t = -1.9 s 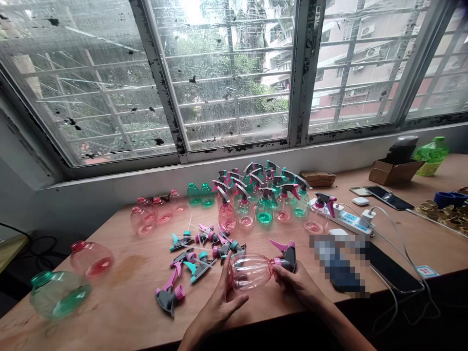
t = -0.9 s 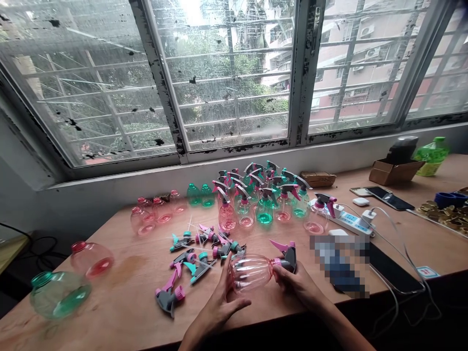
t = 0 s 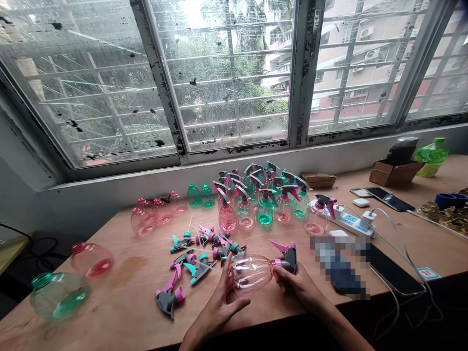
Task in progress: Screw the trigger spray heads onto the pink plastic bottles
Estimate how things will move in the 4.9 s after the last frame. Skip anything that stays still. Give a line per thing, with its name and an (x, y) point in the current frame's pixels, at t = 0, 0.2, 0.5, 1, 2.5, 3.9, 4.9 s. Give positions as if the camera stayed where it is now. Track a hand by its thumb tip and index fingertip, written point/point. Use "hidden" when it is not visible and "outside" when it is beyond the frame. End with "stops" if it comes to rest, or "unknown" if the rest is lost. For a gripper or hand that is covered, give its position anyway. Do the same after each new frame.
right hand: (275, 264)/(275, 265) (274, 264)/(275, 266) (274, 264)/(275, 267) (274, 264)/(276, 267) (275, 265)/(276, 265) (274, 268)/(277, 283) (273, 270)/(276, 275)

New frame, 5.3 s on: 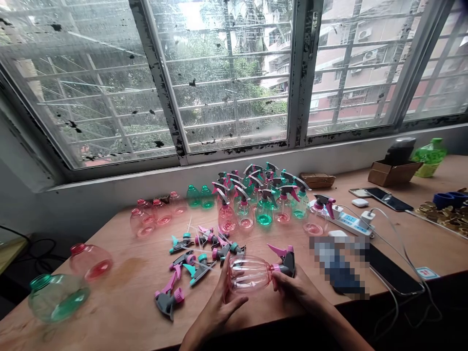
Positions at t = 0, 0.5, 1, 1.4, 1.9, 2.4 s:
pink plastic bottle: (249, 275) (251, 277) (251, 276) (249, 272) (243, 283) (246, 284)
pink and grey trigger spray head: (285, 261) (287, 263) (287, 259) (288, 263) (282, 275) (283, 267)
left hand: (246, 297)/(227, 253) (247, 302)/(228, 253) (246, 302)/(231, 253) (243, 292)/(231, 255) (237, 289)/(231, 257) (248, 305)/(235, 266)
right hand: (272, 271)/(276, 278) (273, 270)/(274, 281) (275, 265)/(278, 283) (274, 269)/(275, 282) (269, 287)/(268, 282) (271, 273)/(262, 264)

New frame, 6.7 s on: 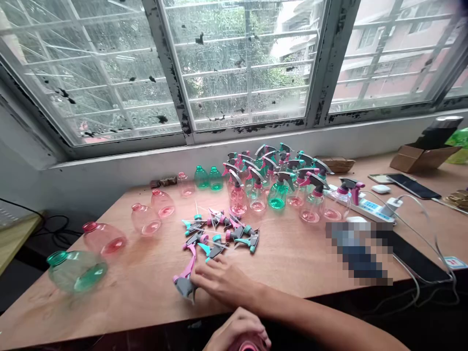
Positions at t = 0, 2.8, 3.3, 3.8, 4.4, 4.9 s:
pink plastic bottle: (247, 344) (283, 223) (277, 231) (290, 244) (261, 250) (260, 245)
pink and grey trigger spray head: (185, 282) (376, 242) (360, 244) (434, 282) (368, 249) (371, 265)
right hand: (200, 281)/(191, 280) (321, 227)/(324, 214) (311, 233)/(315, 221) (338, 249)/(343, 229) (312, 259)/(310, 241) (306, 267)/(309, 247)

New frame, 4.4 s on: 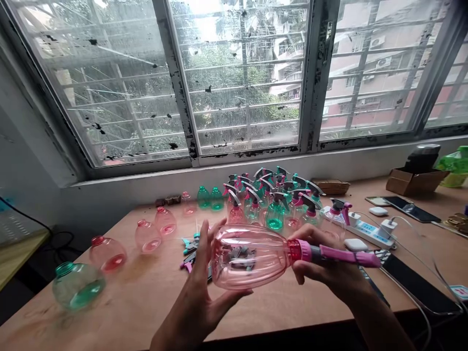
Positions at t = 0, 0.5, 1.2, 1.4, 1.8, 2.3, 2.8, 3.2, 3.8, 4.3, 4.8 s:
pink plastic bottle: (249, 256) (249, 253) (243, 248) (245, 249) (245, 254) (240, 254) (237, 255) (237, 256) (239, 255) (243, 254) (238, 250)
pink and grey trigger spray head: (336, 255) (341, 271) (333, 282) (339, 274) (336, 274) (330, 266) (323, 251) (329, 263) (331, 269) (338, 269) (325, 273)
left hand: (248, 289)/(210, 224) (239, 275)/(211, 224) (244, 279)/(217, 224) (235, 269)/(211, 225) (251, 298)/(205, 220) (246, 288)/(213, 223) (246, 291)/(205, 221) (246, 295)/(206, 221) (247, 295)/(210, 222) (236, 270)/(206, 234) (238, 282)/(212, 224)
right hand: (291, 265)/(293, 251) (288, 273)/(292, 257) (280, 269)/(287, 248) (286, 265)/(287, 249) (286, 271)/(287, 255) (294, 276)/(287, 254) (306, 264)/(293, 255) (293, 267)/(293, 252) (288, 272)/(286, 252) (290, 272)/(289, 253) (286, 282)/(283, 255)

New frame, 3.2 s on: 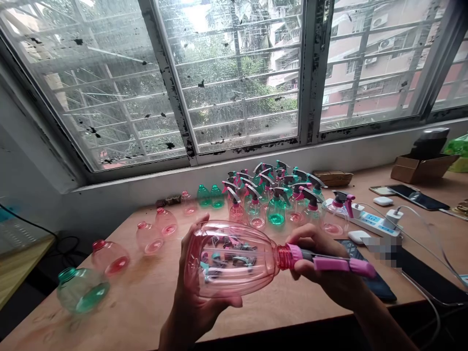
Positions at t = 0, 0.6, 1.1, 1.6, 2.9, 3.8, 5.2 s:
pink plastic bottle: (233, 259) (236, 258) (239, 256) (235, 252) (234, 257) (240, 253) (237, 257)
pink and grey trigger spray head: (330, 262) (333, 268) (340, 268) (327, 272) (331, 274) (337, 272) (329, 269)
left hand: (243, 300)/(199, 224) (244, 299)/(204, 224) (233, 272)/(197, 239) (235, 286)/(206, 226) (233, 298)/(206, 225) (232, 279)/(197, 228) (239, 284)/(206, 223)
right hand: (293, 269)/(292, 251) (288, 272)/(285, 252) (289, 272)/(288, 253) (286, 282)/(282, 254) (283, 288)/(283, 257) (288, 288)/(285, 252) (282, 283)/(283, 249)

